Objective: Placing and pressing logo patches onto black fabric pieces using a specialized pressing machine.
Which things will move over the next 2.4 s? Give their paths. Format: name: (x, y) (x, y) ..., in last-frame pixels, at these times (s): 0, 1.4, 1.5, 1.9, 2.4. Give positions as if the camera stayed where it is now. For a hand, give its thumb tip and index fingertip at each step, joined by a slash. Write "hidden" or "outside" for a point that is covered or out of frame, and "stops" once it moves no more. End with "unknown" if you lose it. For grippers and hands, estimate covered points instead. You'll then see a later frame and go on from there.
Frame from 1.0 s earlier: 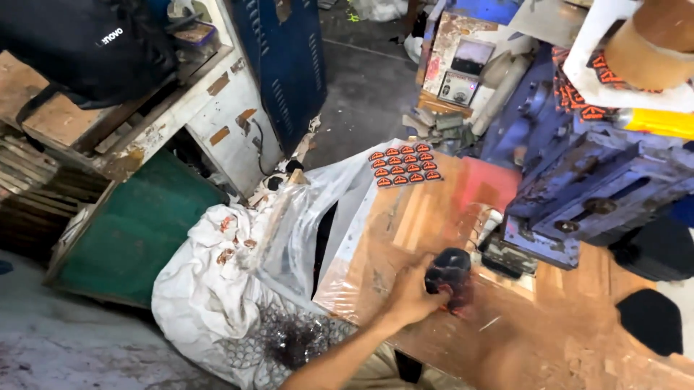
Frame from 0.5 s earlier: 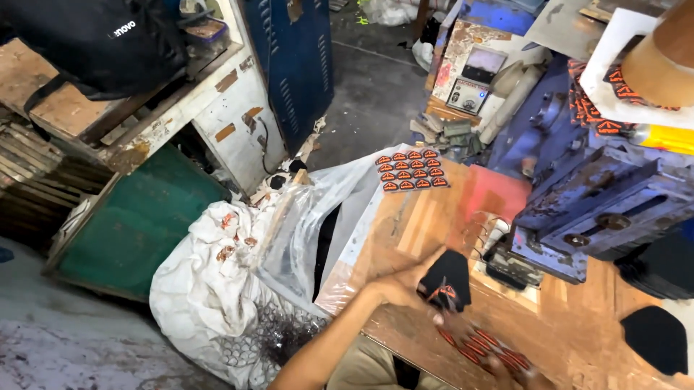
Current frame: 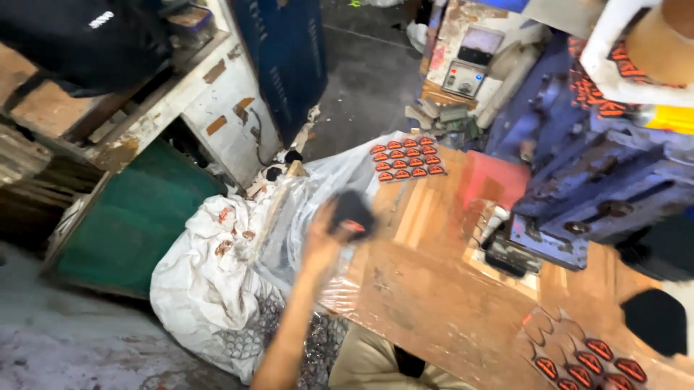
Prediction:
black fabric piece with orange logo: (351, 217) (422, 250) (419, 242) stops
plain black fabric piece: (655, 321) (503, 307) (510, 300) (513, 263) (512, 263)
left hand: (356, 232)/(342, 204) (394, 272)/(376, 209) (376, 269)/(354, 202) (485, 285)/(492, 245) (486, 292)/(491, 257)

